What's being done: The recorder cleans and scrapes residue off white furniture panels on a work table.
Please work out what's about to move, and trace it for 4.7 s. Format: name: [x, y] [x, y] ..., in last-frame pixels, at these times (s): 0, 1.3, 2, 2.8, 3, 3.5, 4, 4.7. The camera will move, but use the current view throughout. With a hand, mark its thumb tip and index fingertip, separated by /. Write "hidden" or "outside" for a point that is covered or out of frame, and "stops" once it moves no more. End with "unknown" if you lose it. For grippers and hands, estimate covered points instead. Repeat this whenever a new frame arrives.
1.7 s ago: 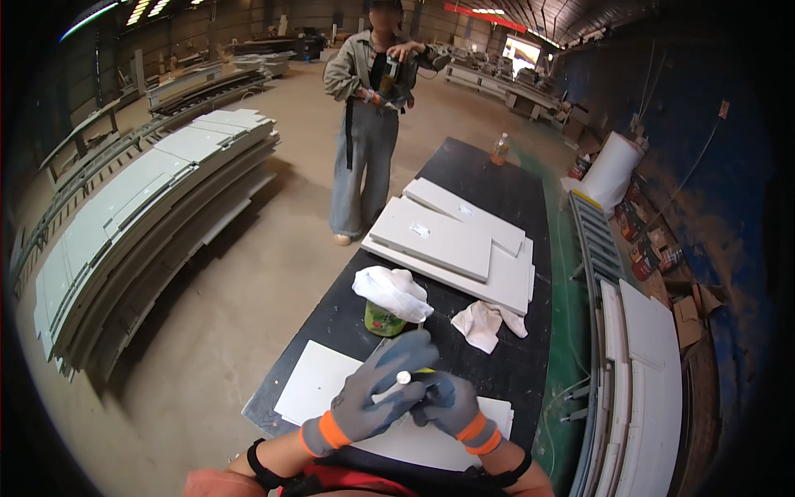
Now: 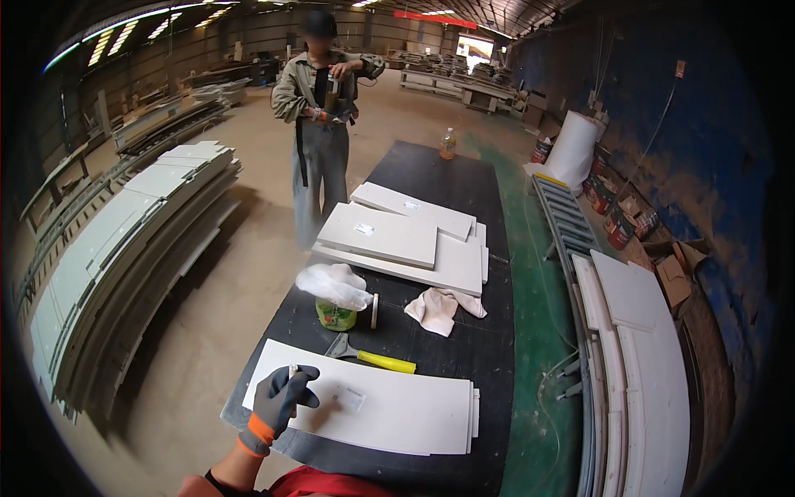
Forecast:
white touch-up stick: [293, 370] [194, 380] [203, 386] [247, 389] [248, 400] [248, 406] stops
thin metal blade: hidden [196, 386] [236, 424] hidden hidden hidden hidden hidden
left hand: [292, 369]/[307, 374] [185, 392]/[197, 367] [210, 397]/[225, 383] [255, 390]/[269, 376] [260, 401]/[273, 385] stops
right hand: outside [202, 402]/[201, 377] [232, 430]/[236, 413] [292, 395]/[281, 376] [300, 345]/[291, 341] stops

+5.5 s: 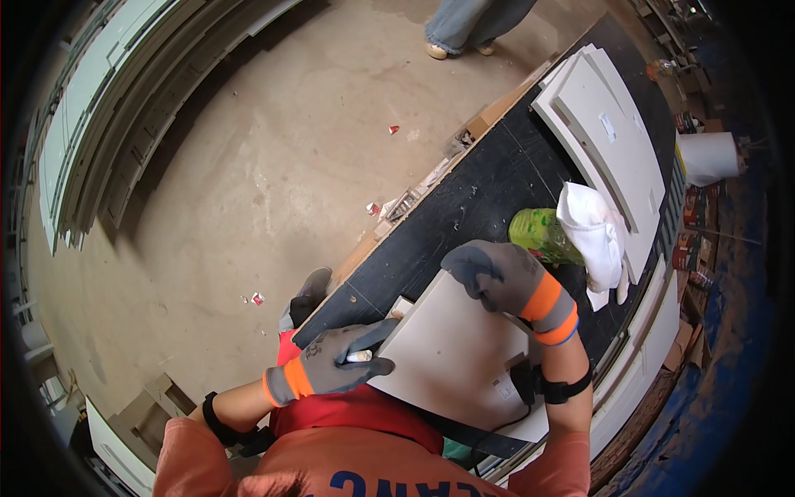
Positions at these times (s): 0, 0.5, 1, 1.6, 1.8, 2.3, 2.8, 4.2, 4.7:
white touch-up stick: [359, 357] [359, 358] [360, 357] [359, 355] [359, 357] [354, 357] [528, 364] [563, 302] [563, 302]
white grooved furniture panel: [467, 359] [467, 359] [467, 359] [467, 359] [467, 359] [467, 359] [467, 359] [475, 442] [568, 412]
left hand: [391, 370]/[397, 322] [389, 370]/[397, 323] [390, 371]/[397, 322] [389, 370]/[397, 323] [391, 370]/[398, 325] [382, 367]/[391, 321] [522, 374]/[561, 334] [412, 428]/[427, 431] [408, 333]/[427, 354]
right hand: [480, 280]/[454, 265] [467, 284]/[455, 258] [487, 291]/[467, 255] [475, 294]/[457, 260] [477, 292]/[461, 258] [480, 291]/[467, 258] [568, 311]/[573, 295] [576, 447]/[577, 439] [659, 427]/[659, 412]

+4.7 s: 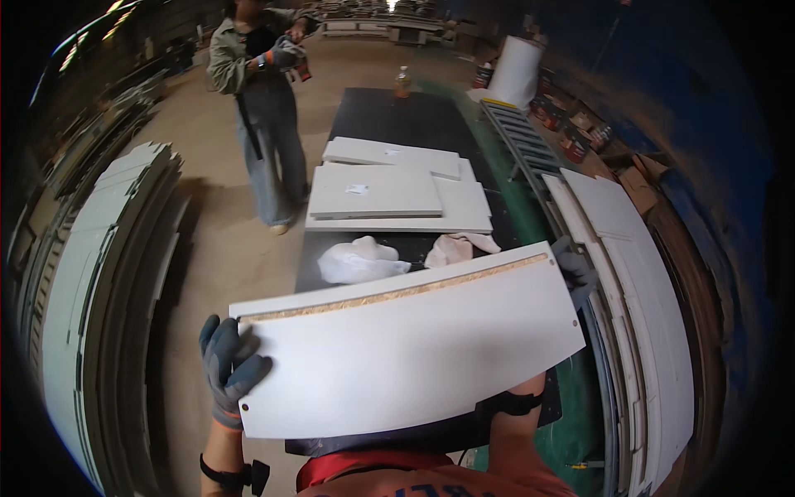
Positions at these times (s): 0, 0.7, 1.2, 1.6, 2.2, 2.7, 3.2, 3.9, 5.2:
white grooved furniture panel: [410, 350] [367, 175] [388, 191] [392, 194] [397, 191] [401, 185] stops
white cleaning cloth: [361, 262] [361, 262] [361, 262] [361, 262] [361, 262] [361, 262] [361, 262] [350, 258] [391, 375]
left hand: [267, 370]/[261, 364] [275, 175]/[264, 149] [317, 179]/[313, 186] [326, 188]/[325, 192] [351, 226]/[349, 181] [326, 219]/[326, 184] [276, 372]/[268, 345] [337, 397]/[319, 373] [367, 393]/[381, 375]
right hand: [574, 267]/[562, 263] [519, 149]/[515, 140] [460, 184]/[462, 191] [473, 189]/[469, 194] [465, 193]/[474, 181] [429, 201]/[431, 175] [364, 465]/[329, 436] [362, 274]/[347, 232] [401, 377]/[403, 354]

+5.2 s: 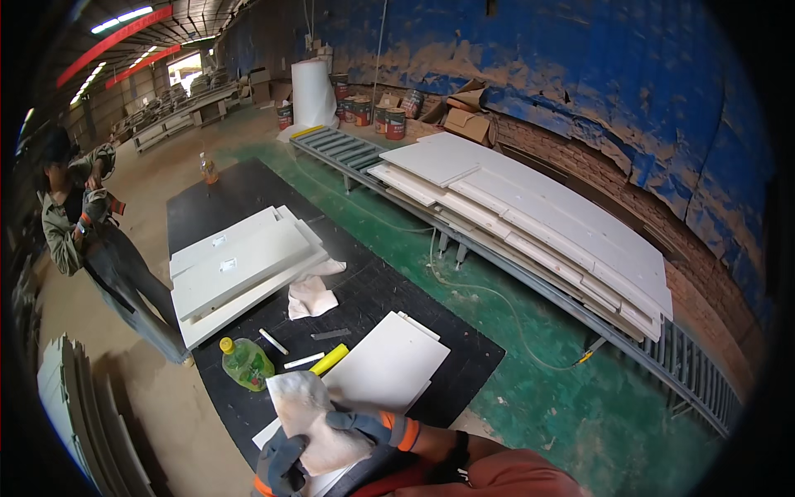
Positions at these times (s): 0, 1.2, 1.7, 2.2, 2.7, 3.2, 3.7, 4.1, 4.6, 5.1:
white cleaning cloth: [316, 425] [293, 368] [294, 362] [363, 403] [354, 410] [386, 310] [378, 311] [258, 444] [372, 313] outside
left hand: [299, 450]/[299, 430] [256, 373]/[256, 353] [258, 373]/[239, 355] [291, 409]/[261, 385] [318, 418]/[293, 394] [326, 414]/[303, 393] [295, 450]/[268, 441] [311, 475]/[289, 469] [313, 475]/[289, 469] [346, 489]/[328, 483]
right hand: [329, 421]/[319, 403] [286, 360]/[283, 357] [299, 367]/[292, 352] [366, 424]/[370, 390] [365, 419]/[371, 384] [377, 324]/[388, 298] [380, 339]/[380, 308] [277, 461]/[253, 438] [376, 333]/[377, 299] outside

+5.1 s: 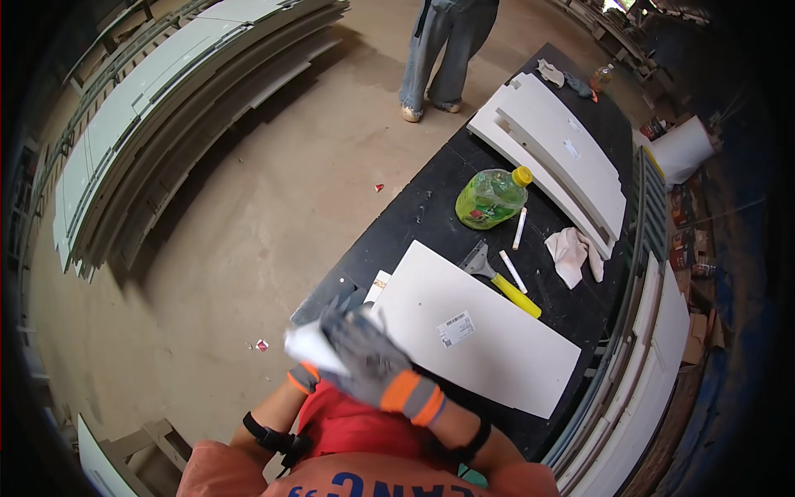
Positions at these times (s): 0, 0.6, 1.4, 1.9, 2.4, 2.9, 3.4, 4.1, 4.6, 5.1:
white grooved furniture panel: [475, 333] [475, 333] [467, 321] [532, 317] [475, 327] [475, 335] stops
white cleaning cloth: [320, 345] [366, 349] [576, 330] [642, 374] [580, 398] [455, 345] [527, 379] [434, 360] [603, 347] [360, 246]
left hand: [361, 338]/[361, 314] [411, 254]/[406, 225] [422, 247]/[410, 255] [440, 207]/[459, 210] [348, 246]/[377, 259] [418, 302]/[427, 260] [417, 303]/[427, 260] [412, 302]/[424, 260] [376, 293]/[372, 252] [369, 319]/[365, 290]
right hand: [342, 366]/[342, 322] [365, 370]/[369, 328] [554, 337]/[575, 334] [646, 381]/[638, 366] [592, 413]/[595, 389] [451, 361]/[492, 337] [513, 380]/[542, 376] [433, 385]/[455, 353] [598, 350]/[596, 353] [360, 270]/[363, 235]

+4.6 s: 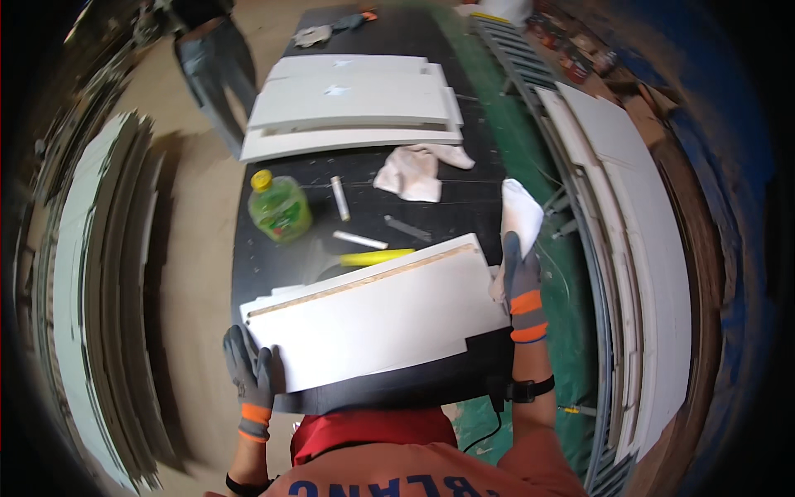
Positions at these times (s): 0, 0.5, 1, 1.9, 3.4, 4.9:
white grooved furniture panel: [379, 317] [379, 317] [379, 317] [379, 317] [373, 314] [327, 82]
white cleaning cloth: [518, 226] [235, 329] [414, 257] [251, 307] [419, 286] [548, 288]
left hand: [268, 353]/[240, 329] [284, 374]/[267, 354] [293, 386]/[274, 360] [309, 393]/[289, 361] [280, 369]/[272, 360] [218, 114]/[227, 105]
right hand: [509, 237]/[521, 234] [247, 346]/[232, 319] [412, 290]/[428, 251] [275, 341]/[265, 316] [420, 319]/[434, 281] [548, 302]/[558, 281]

